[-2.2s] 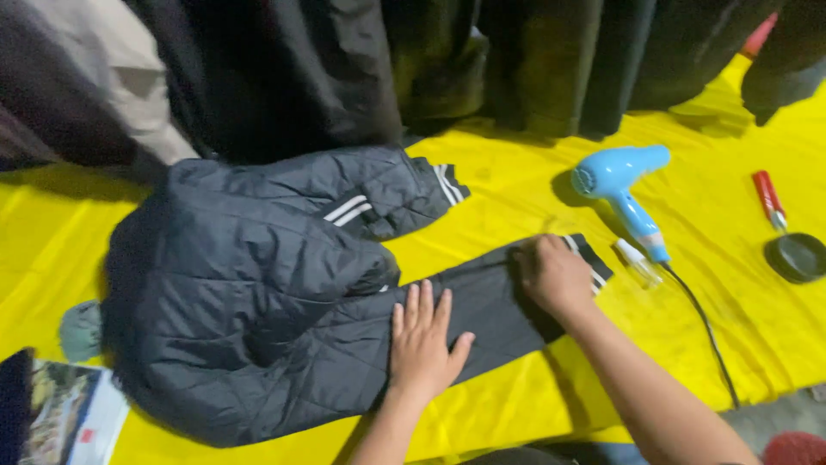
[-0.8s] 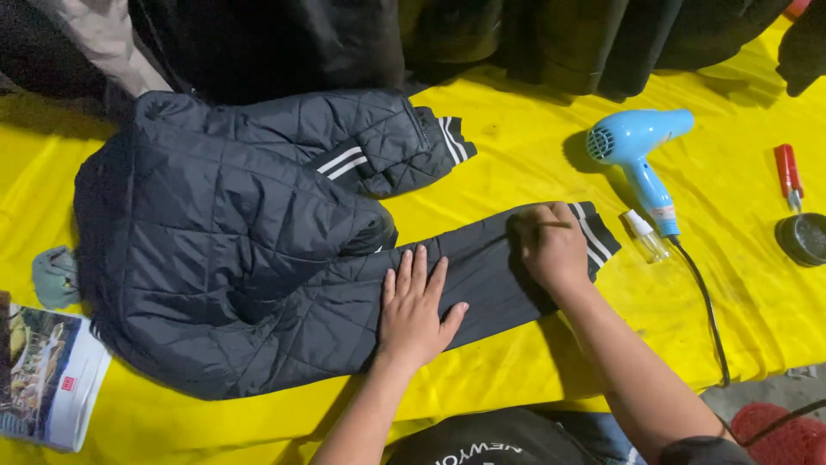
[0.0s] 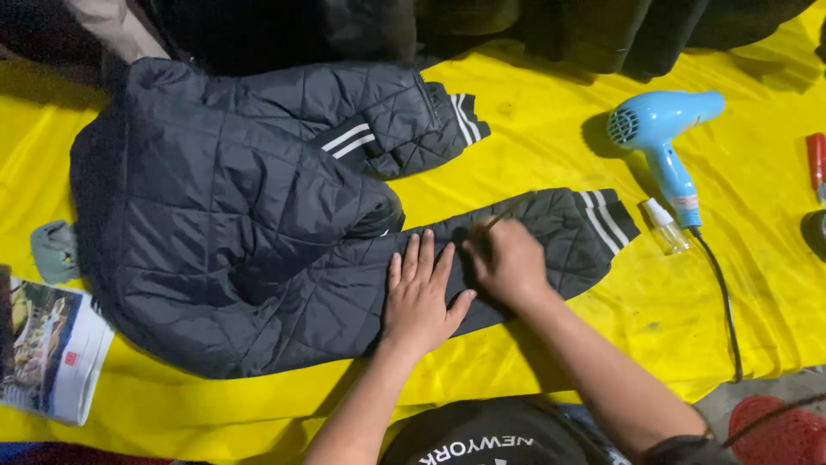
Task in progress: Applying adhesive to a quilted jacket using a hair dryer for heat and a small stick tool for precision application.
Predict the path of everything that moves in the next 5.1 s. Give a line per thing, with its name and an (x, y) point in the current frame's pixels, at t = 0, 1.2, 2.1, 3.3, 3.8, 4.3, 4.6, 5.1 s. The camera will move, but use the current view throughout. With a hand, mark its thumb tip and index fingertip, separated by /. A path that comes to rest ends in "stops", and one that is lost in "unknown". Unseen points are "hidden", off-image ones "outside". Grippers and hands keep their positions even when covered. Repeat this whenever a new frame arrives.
thin wooden applicator stick: (490, 225) (596, 200) (526, 235) (465, 248) (473, 230) (524, 216) (496, 266) (555, 242)
left hand: (473, 292)/(452, 246) (486, 323)/(459, 252) (471, 300)/(459, 253) (427, 292)/(434, 254) (426, 292)/(434, 256) (428, 292)/(433, 255) (428, 291)/(433, 255) (464, 289)/(465, 246)
right hand: (467, 251)/(476, 236) (526, 249)/(533, 235) (496, 297)/(497, 283) (450, 316)/(449, 307) (448, 292)/(450, 278) (478, 253)/(479, 242) (475, 324)/(479, 310) (505, 282)/(511, 274)

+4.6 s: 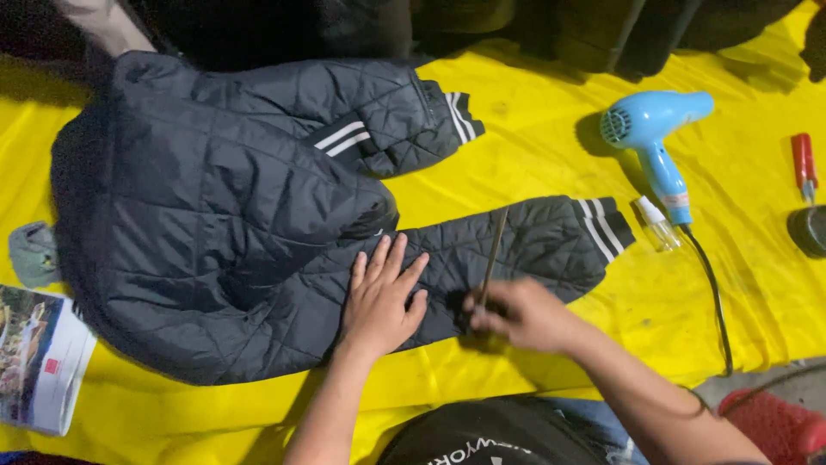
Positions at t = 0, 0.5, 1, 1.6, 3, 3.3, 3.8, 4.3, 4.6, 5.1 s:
thin wooden applicator stick: (490, 267) (549, 242) (583, 199) hidden (541, 187) (529, 195) (554, 197) (528, 241) (620, 211) (585, 202)
left hand: (421, 292)/(427, 257) (458, 290)/(459, 247) (501, 281)/(501, 239) (500, 282)/(500, 241) (498, 284)/(495, 243) (493, 285)/(486, 254) (499, 286)/(496, 244) (496, 284)/(495, 246) (500, 283)/(498, 243) (500, 284)/(491, 239)
right hand: (470, 326)/(474, 311) (500, 283)/(505, 275) (523, 249)/(534, 240) (510, 240)/(523, 241) (519, 232)/(529, 210) (488, 230)/(505, 223) (505, 230)/(524, 232) (501, 253)/(518, 258) (577, 239)/(584, 223) (543, 234)/(556, 221)

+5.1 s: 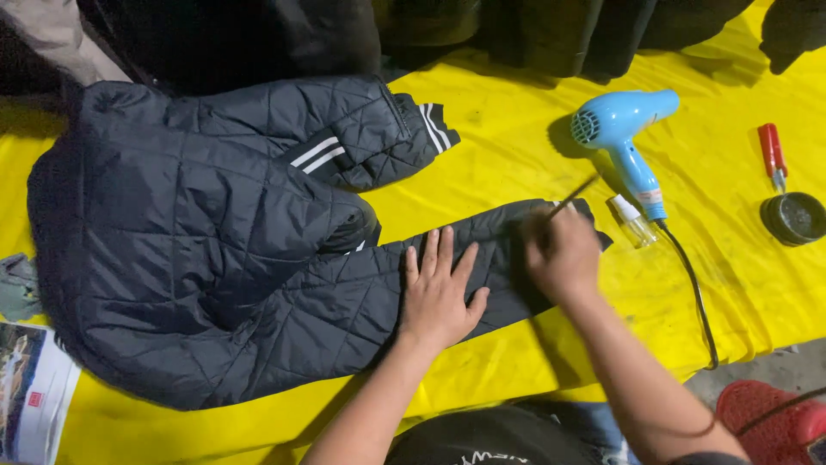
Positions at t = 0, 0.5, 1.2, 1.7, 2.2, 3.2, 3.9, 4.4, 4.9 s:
thin wooden applicator stick: (565, 203) (525, 240) (584, 288) (595, 296) (596, 283) (771, 245) outside outside outside
left hand: (487, 288)/(475, 244) (460, 301)/(433, 249) (458, 299)/(434, 250) (458, 300)/(435, 251) (495, 378)/(484, 330) (489, 393)/(477, 344) (484, 400)/(464, 345) (488, 401)/(469, 346) (490, 396)/(476, 345)
right hand: (527, 237)/(539, 223) (485, 269)/(489, 256) (544, 291)/(542, 279) (545, 296)/(543, 283) (532, 309)/(545, 300) (648, 247)/(646, 244) outside outside (812, 208)/(820, 207)

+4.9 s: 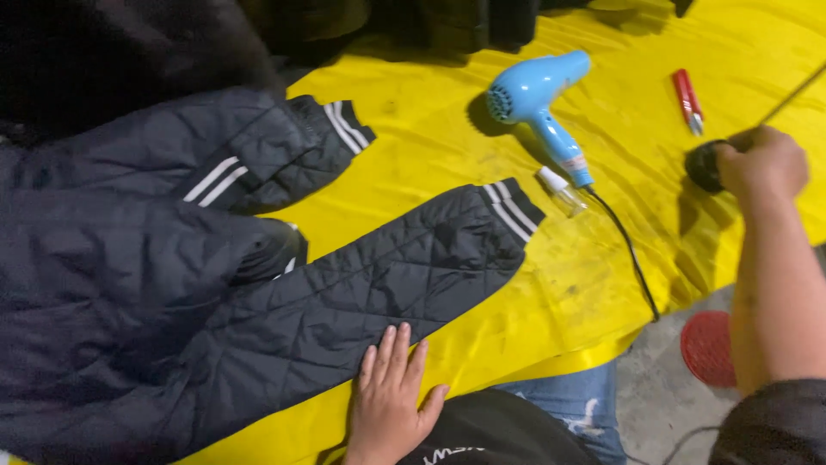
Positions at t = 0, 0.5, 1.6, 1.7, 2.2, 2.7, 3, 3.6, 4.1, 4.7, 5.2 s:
thin wooden applicator stick: (781, 106) hidden (371, 316) (348, 291) (334, 279) (315, 290) (299, 365) (290, 323) (231, 362) (240, 315) (222, 314)
left hand: (446, 391)/(426, 342) (440, 384)/(424, 347) (295, 359)/(294, 319) (284, 352)/(282, 316) (232, 350)/(221, 319) (217, 358)/(215, 320) (218, 354)/(212, 322) (268, 386)/(234, 346) (230, 400)/(197, 363) (196, 411)/(169, 383) (184, 433)/(166, 382)

